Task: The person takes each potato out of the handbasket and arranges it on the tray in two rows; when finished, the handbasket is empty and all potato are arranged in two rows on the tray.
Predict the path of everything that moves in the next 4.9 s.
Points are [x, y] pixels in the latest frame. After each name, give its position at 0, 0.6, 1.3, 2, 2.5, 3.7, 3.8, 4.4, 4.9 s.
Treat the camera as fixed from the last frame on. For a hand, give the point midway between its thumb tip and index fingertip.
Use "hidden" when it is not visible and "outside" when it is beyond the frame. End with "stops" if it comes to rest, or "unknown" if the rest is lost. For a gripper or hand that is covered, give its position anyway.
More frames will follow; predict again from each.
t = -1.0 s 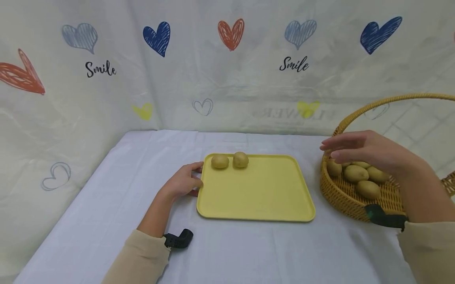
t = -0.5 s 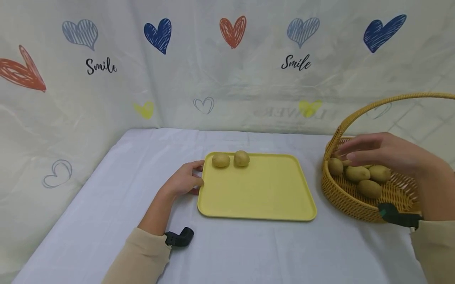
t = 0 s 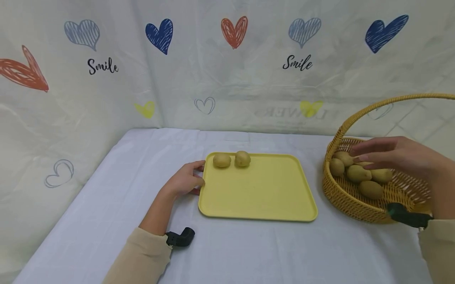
yellow-brown potato: [370, 190] [370, 190] [370, 190] [369, 190] [366, 191] [359, 177] [359, 175] [358, 171] [354, 166]
right hand: [361, 155] [373, 163] unknown

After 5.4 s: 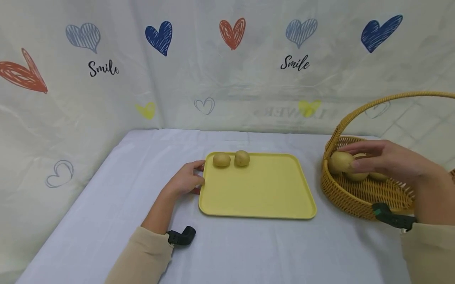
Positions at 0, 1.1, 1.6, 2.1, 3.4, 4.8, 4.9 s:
yellow-brown potato: [343, 162] [314, 160] [300, 159] [289, 158] [264, 159] [260, 159] [260, 160]
right hand: [352, 158] [325, 157] [311, 157] [298, 155] [271, 157] stops

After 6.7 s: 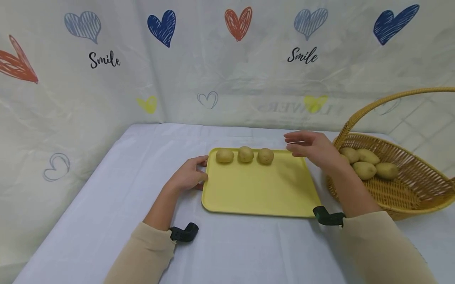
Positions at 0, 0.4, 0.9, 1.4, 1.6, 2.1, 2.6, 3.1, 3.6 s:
right hand: [292, 142] [302, 140] [310, 142] [317, 144] [324, 146] [343, 144] [358, 141] [366, 140] [379, 143]

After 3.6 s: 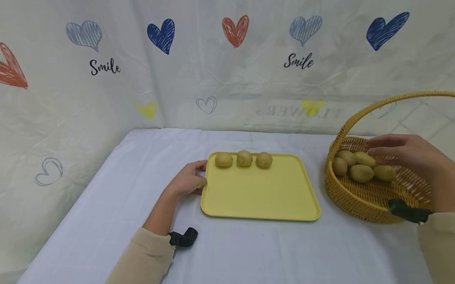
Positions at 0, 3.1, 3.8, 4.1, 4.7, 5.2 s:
yellow-brown potato: [385, 173] [380, 169] [367, 157] [365, 154] [364, 148] [349, 146]
right hand: [375, 145] [391, 167] [378, 155] [377, 154] [377, 146] [361, 144]

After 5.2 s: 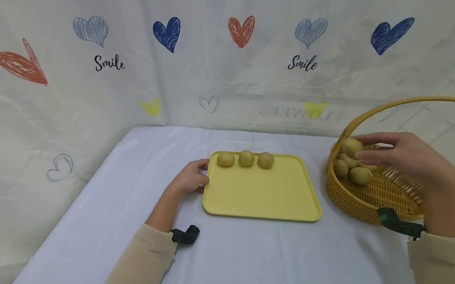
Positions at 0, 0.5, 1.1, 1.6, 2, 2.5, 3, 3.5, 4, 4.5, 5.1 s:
yellow-brown potato: [353, 148] [341, 148] [324, 148] [310, 152] [301, 155] [293, 158] [290, 161] stops
right hand: [364, 146] [350, 147] [332, 148] [316, 151] [306, 154] [298, 157] [297, 159] [295, 160] [296, 160] [299, 150] [317, 146]

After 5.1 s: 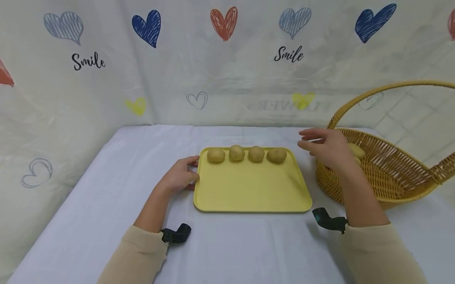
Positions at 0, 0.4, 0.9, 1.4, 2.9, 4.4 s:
yellow-brown potato: [349, 165] [349, 165] [349, 165] [349, 165] [347, 167] [337, 150]
right hand: [305, 138] [321, 144] [336, 146] [353, 146] [356, 166] [347, 146]

